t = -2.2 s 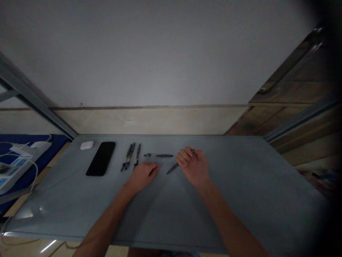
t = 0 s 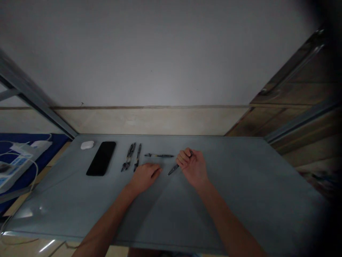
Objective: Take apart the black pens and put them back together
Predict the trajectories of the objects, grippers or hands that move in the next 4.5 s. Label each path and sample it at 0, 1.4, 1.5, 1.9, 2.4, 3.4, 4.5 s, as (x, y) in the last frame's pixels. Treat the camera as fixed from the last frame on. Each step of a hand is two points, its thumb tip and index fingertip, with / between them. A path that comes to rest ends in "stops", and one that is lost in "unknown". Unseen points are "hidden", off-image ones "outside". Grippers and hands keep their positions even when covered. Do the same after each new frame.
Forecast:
black gel pen: (181, 163) (169, 162) (164, 160) (151, 159) (147, 155) (135, 155) (135, 156)
left hand: (161, 169)/(159, 172) (162, 169)/(163, 169) (158, 164)/(159, 163) (148, 154)/(149, 156) (147, 154)/(149, 156) (134, 155)/(131, 158) (133, 154)/(129, 157)
right hand: (190, 147)/(192, 156) (185, 147)/(175, 154) (180, 148)/(173, 156) (158, 168)/(159, 175) (156, 170)/(158, 178) (158, 168)/(159, 176) (158, 168)/(159, 176)

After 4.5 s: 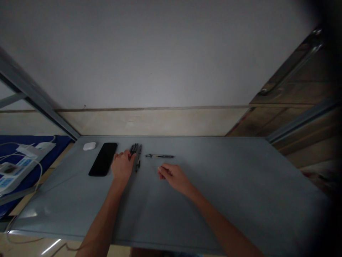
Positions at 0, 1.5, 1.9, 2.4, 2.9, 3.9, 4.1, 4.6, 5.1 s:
black gel pen with clear barrel: (160, 156) (159, 162) (158, 166) (159, 168) stops
left hand: (134, 154)/(130, 158) (158, 166)/(158, 160) (159, 168)/(156, 168) (160, 169)/(157, 169) (160, 169)/(158, 171) stops
right hand: (159, 168)/(160, 177) (166, 163)/(162, 162) (164, 168)/(160, 167) (164, 169)/(162, 168) (165, 170)/(162, 168) (165, 162)/(168, 170) (165, 162)/(169, 171) (165, 164)/(164, 166) (166, 161)/(165, 165)

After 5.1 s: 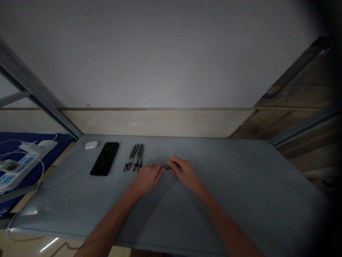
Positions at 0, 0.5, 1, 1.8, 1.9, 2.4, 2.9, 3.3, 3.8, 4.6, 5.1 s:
black gel pen with clear barrel: (163, 168) (161, 168) (162, 171) (162, 166) (163, 166) (162, 167) (155, 168) (153, 167) (155, 170) (153, 174) (155, 172)
black pen grip section: hidden hidden hidden hidden hidden hidden (175, 159) (175, 157) (173, 173) (186, 197) (186, 197)
left hand: (164, 170)/(161, 171) (164, 170)/(159, 170) (166, 172)/(162, 171) (164, 169)/(164, 165) (163, 169)/(165, 163) (164, 169)/(159, 172) (162, 165)/(155, 174) (161, 162)/(155, 173) (161, 167)/(158, 174) (153, 156)/(167, 161) (164, 167)/(168, 162)
right hand: (169, 162)/(167, 167) (168, 163)/(165, 166) (167, 164)/(164, 165) (168, 165)/(164, 163) (169, 164)/(165, 163) (172, 162)/(169, 163) (179, 156)/(176, 158) (176, 158)/(173, 157) (167, 162)/(170, 170) (168, 160)/(168, 167) (170, 158)/(171, 165)

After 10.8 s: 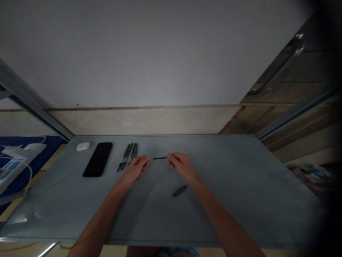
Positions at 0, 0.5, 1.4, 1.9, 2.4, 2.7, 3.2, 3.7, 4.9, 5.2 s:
black gel pen with clear barrel: hidden hidden hidden hidden (143, 164) (148, 167) (150, 171) (149, 171) stops
black pen grip section: (180, 191) (180, 191) (180, 191) (180, 191) (180, 191) (180, 191) (180, 191) (180, 191) (169, 192) (162, 190)
left hand: (150, 156)/(146, 165) (149, 155)/(145, 164) (148, 155)/(145, 164) (148, 156)/(146, 164) (151, 158)/(149, 168) (155, 162)/(153, 171) (159, 169)/(156, 173) (157, 167)/(151, 174) stops
right hand: (167, 153)/(168, 164) (167, 152)/(168, 164) (165, 155)/(164, 157) (166, 154)/(165, 160) (168, 152)/(168, 157) (169, 152)/(169, 157) (159, 164)/(163, 174) (158, 169)/(160, 174) (170, 202)/(170, 188) (164, 197)/(157, 189)

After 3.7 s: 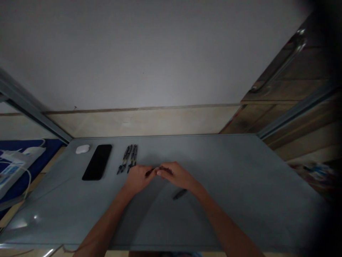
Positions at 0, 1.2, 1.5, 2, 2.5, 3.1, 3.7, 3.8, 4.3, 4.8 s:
black gel pen with clear barrel: (149, 173) (148, 171) (147, 171) (147, 170) (148, 170) (154, 170) (156, 171) stops
black pen grip section: (180, 193) (169, 195) (162, 193) (168, 159) (161, 162) hidden hidden hidden hidden hidden
left hand: (157, 169)/(151, 176) (157, 167)/(149, 176) (157, 168)/(150, 176) (156, 166)/(149, 176) (156, 166)/(150, 174) (158, 171)/(157, 170) (161, 173)/(160, 169) stops
right hand: (158, 171)/(160, 176) (171, 205)/(170, 190) (165, 200)/(157, 191) (170, 155)/(168, 156) (166, 159)/(167, 160) (161, 166)/(161, 165) (160, 165)/(165, 175) (161, 163)/(167, 176) (160, 166)/(164, 172) (161, 165)/(165, 172)

